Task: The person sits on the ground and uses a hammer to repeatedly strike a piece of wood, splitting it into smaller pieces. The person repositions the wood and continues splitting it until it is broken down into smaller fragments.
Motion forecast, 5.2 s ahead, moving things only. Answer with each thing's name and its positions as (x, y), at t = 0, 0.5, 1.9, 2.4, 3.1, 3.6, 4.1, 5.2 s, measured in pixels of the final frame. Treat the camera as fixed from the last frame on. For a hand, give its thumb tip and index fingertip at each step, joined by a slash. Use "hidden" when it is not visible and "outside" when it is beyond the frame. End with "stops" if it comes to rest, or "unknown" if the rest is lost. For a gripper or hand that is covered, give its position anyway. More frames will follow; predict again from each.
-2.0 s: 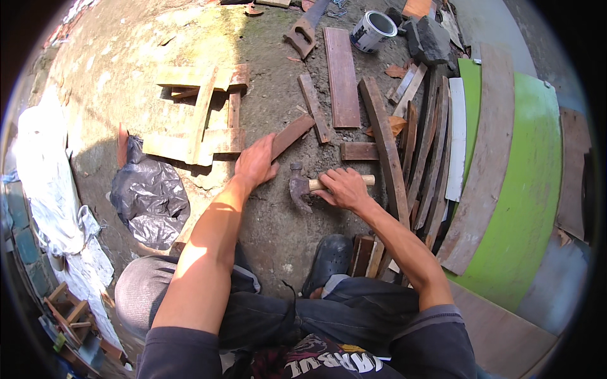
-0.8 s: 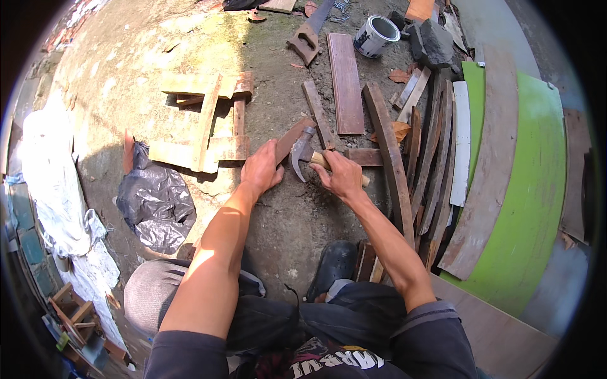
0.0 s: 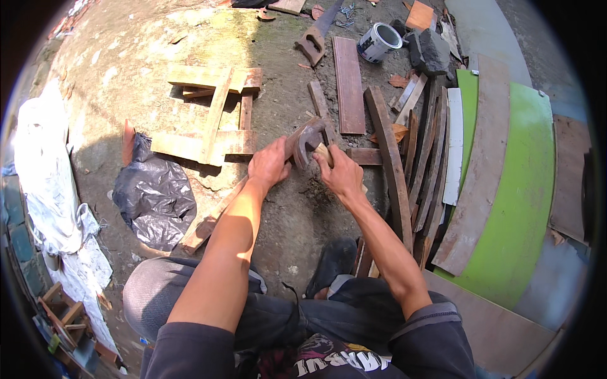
claw hammer with wooden handle: (320, 151) (366, 169) (355, 108) (333, 181) (318, 172) (345, 168) (326, 185) (305, 194)
long dark brown wooden plank: (258, 172) (262, 176) (272, 169) (271, 168) (271, 165) (270, 163) (269, 159) (251, 180)
left hand: (288, 165)/(285, 138) (294, 165)/(296, 139) (289, 168)/(292, 138) (287, 169)/(291, 138) (283, 171)/(289, 136) (283, 169)/(289, 133) (291, 153)/(289, 130) (273, 188)/(271, 153)
right hand: (315, 156)/(327, 156) (364, 168)/(364, 177) (343, 115)/(350, 110) (332, 188)/(341, 177) (317, 184)/(327, 177) (342, 175)/(349, 175) (325, 189)/(333, 191) (309, 204)/(315, 191)

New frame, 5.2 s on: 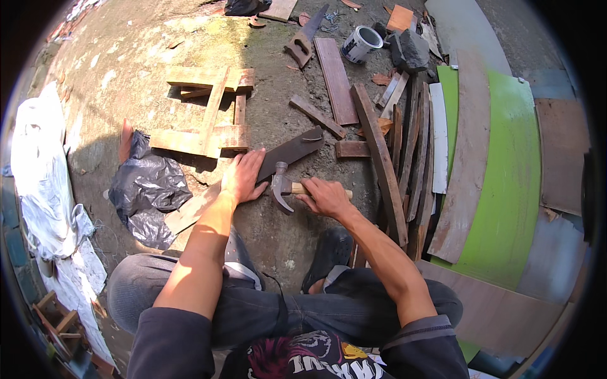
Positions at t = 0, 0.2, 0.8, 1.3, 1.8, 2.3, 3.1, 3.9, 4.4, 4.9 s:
claw hammer with wooden handle: (297, 188) (320, 159) (324, 156) (333, 141) (365, 128) (401, 162) (340, 141) (359, 138) (348, 192) (338, 176)
left hand: (266, 184)/(263, 149) (266, 184)/(263, 150) (265, 182)/(263, 149) (263, 183)/(264, 151) (261, 182)/(261, 150) (272, 175)/(269, 148) (281, 173)/(275, 154) (280, 178)/(276, 160) stops
right hand: (301, 197)/(307, 184) (320, 170)/(328, 160) (322, 163)/(331, 155) (327, 149)/(338, 145) (365, 132)/(372, 135) (404, 166)/(414, 172) (343, 143)/(346, 159) (360, 140)/(368, 155) (349, 190)/(359, 201) (336, 177)/(342, 182)

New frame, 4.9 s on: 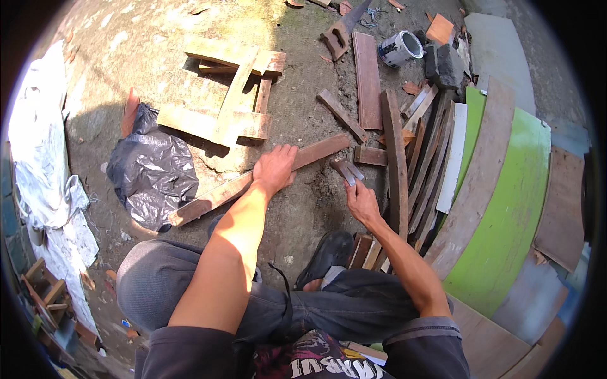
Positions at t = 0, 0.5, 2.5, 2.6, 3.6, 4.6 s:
claw hammer with wooden handle: (350, 180) (339, 179) (331, 181) (333, 179) (346, 198) (334, 182)
right hand: (349, 182)/(353, 186) (344, 182)/(348, 185) (346, 192)/(342, 181) (348, 191)/(343, 180) (350, 215)/(359, 207) (343, 188)/(348, 182)

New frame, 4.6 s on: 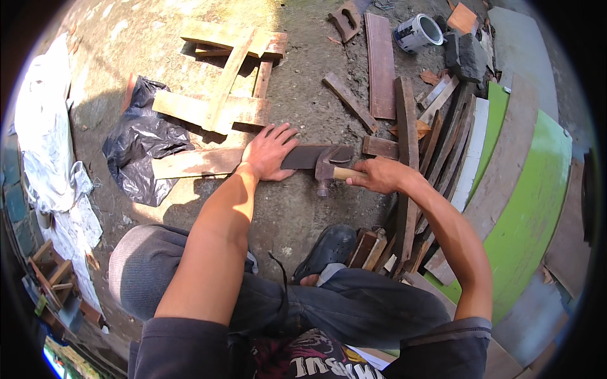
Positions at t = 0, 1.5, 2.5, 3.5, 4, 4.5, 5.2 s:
claw hammer with wooden handle: (340, 173) (324, 204) (336, 193) (342, 195) (339, 197) (343, 202) (335, 215)
right hand: (348, 181)/(356, 174) (326, 218)/(336, 207) (342, 199)/(355, 186) (352, 206)/(370, 199) (349, 210)/(369, 207) (359, 228)/(377, 225) (344, 230)/(354, 226)

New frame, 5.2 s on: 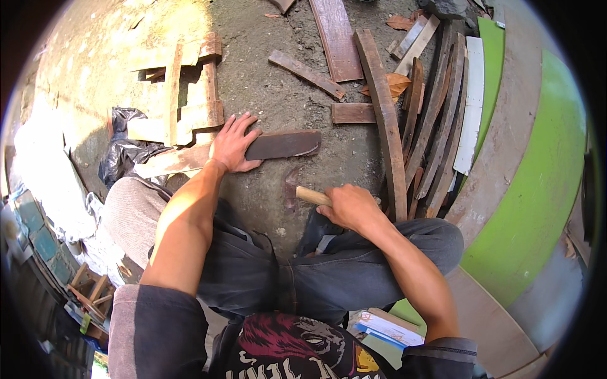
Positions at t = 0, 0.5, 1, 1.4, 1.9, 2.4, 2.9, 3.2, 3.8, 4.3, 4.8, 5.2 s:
claw hammer with wooden handle: (309, 195) (305, 179) (309, 172) (310, 176) (349, 217) (332, 188) (326, 175) (329, 170) (322, 165) (310, 162) (311, 169) (314, 167)
left hand: (257, 161)/(259, 131) (260, 161)/(262, 132) (258, 162)/(260, 133) (258, 162)/(261, 132) (253, 155)/(253, 125) (261, 155)/(260, 126) (266, 154)/(262, 124) stops
right hand: (320, 211)/(334, 203) (314, 190)/(331, 182) (316, 188)/(335, 180) (322, 193)/(334, 185) (360, 239)/(376, 226) (357, 205)/(354, 191) (335, 174)/(341, 166) (331, 142)/(334, 152) (325, 111)/(327, 129) (322, 96)/(325, 120) (306, 114)/(319, 132) (301, 110)/(316, 127)

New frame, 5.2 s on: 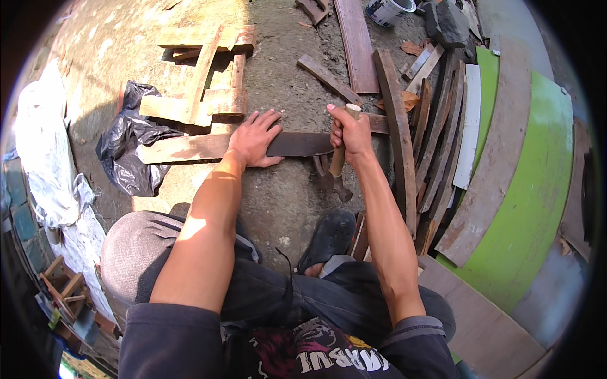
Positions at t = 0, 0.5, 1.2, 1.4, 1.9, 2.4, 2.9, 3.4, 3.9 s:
right hand: (331, 107)/(343, 125) (338, 117)/(346, 136) (380, 136)/(377, 153) (376, 124)/(374, 142) (342, 111)/(352, 130) (372, 138)/(377, 155) (370, 156)/(373, 172) (358, 162)/(354, 182) (348, 164)/(352, 180)

